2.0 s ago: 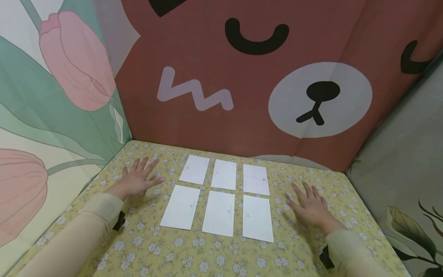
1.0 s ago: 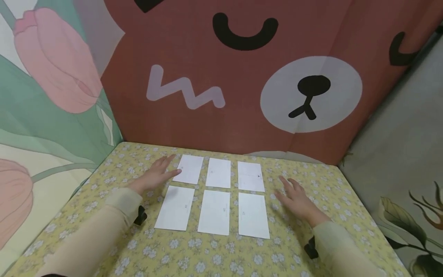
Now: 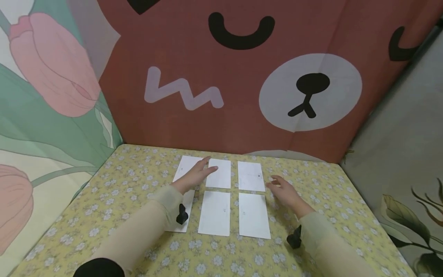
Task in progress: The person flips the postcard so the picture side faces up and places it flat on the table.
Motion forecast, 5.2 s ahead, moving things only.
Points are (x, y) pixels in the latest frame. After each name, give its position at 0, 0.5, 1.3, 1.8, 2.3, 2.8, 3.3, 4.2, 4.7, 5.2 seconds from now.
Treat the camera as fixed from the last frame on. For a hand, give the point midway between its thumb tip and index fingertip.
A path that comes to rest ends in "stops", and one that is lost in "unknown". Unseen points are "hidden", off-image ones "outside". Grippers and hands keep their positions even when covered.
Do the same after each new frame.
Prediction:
orange postcard with white back: (251, 176) (251, 176) (251, 176) (251, 176) (249, 175) (249, 175) (249, 172) (250, 172) (253, 166) (260, 155)
left hand: (215, 162) (227, 162) (240, 160) (241, 159) (238, 158) (241, 161) (240, 162) (238, 159) (236, 158) (240, 164)
right hand: (270, 180) (270, 179) (265, 182) (259, 186) (256, 186) (262, 181) (265, 179) (269, 177) (276, 170) (288, 150)

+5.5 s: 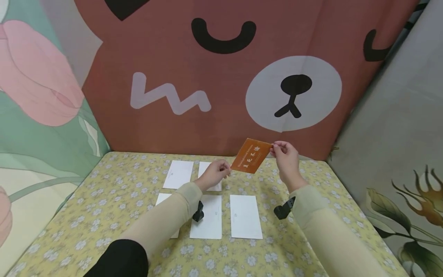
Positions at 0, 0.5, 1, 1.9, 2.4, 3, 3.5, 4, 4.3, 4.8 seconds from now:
orange postcard with white back: (251, 155) (251, 156) (246, 159) (245, 176) stops
left hand: (233, 171) (233, 172) (230, 168) (233, 184) (235, 181) (236, 183) (233, 178) (214, 161) (201, 154) (194, 153)
right hand: (276, 144) (274, 146) (266, 153) (258, 167) (257, 166) (255, 168) (255, 170) (249, 168) (244, 167) (228, 174)

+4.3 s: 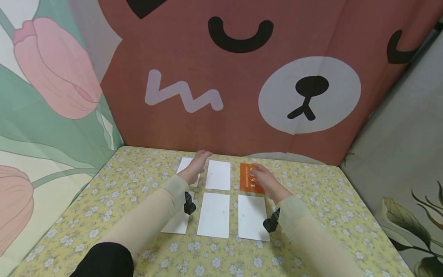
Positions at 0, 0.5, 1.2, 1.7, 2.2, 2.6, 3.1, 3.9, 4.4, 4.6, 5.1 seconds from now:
blue postcard with white back: (219, 175) (219, 175) (219, 175) (219, 175) (218, 175) (219, 174) (219, 171) (219, 170) (220, 168) (218, 164) (225, 159)
left hand: (211, 152) (204, 151) (209, 152) (206, 152) (208, 156) (212, 162) (210, 160) (208, 159) (209, 160) (209, 160) (206, 164)
right hand: (253, 168) (237, 174) (232, 180) (231, 180) (229, 179) (230, 180) (233, 180) (234, 175) (236, 169) (234, 167) (244, 159)

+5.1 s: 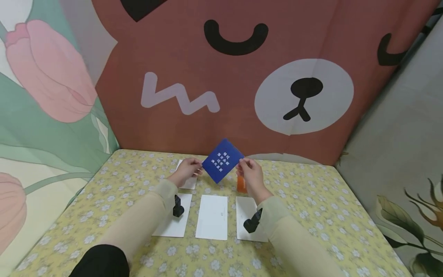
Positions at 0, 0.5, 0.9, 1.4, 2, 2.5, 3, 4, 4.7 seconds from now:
blue postcard with white back: (222, 161) (220, 163) (217, 169) (217, 173) stops
left hand: (203, 165) (201, 167) (198, 175) (204, 181) (207, 184) (207, 183) (191, 167) (171, 152) (175, 153)
right hand: (241, 161) (241, 163) (237, 167) (234, 167) (233, 166) (233, 167) (230, 167) (203, 179) (197, 183)

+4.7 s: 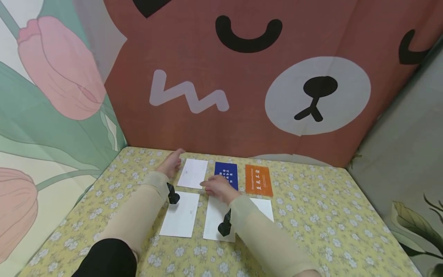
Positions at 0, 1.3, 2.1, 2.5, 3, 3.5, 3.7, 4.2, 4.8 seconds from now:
dark green postcard with white back: (192, 173) (196, 170) (187, 171) (190, 169) (191, 167) (191, 160) stops
left hand: (182, 151) (190, 160) (181, 158) (181, 159) (180, 158) (181, 160) (179, 162) (178, 165) (176, 169)
right hand: (205, 183) (203, 184) (201, 180) (204, 175) (206, 172) (207, 163) (207, 161) (211, 160) (214, 156)

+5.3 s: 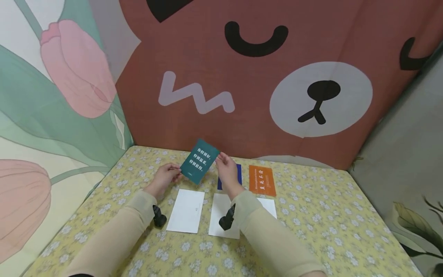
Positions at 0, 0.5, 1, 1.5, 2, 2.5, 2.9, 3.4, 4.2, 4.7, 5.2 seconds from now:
dark green postcard with white back: (199, 161) (201, 170) stops
left hand: (182, 168) (183, 176) (183, 177) (186, 181) (182, 180) (173, 188) (169, 199) (169, 211) (176, 214) (179, 221) (178, 213)
right hand: (220, 155) (211, 165) (208, 168) (209, 167) (209, 169) (207, 183) (206, 187) (204, 190) (204, 197) (206, 193) (206, 192)

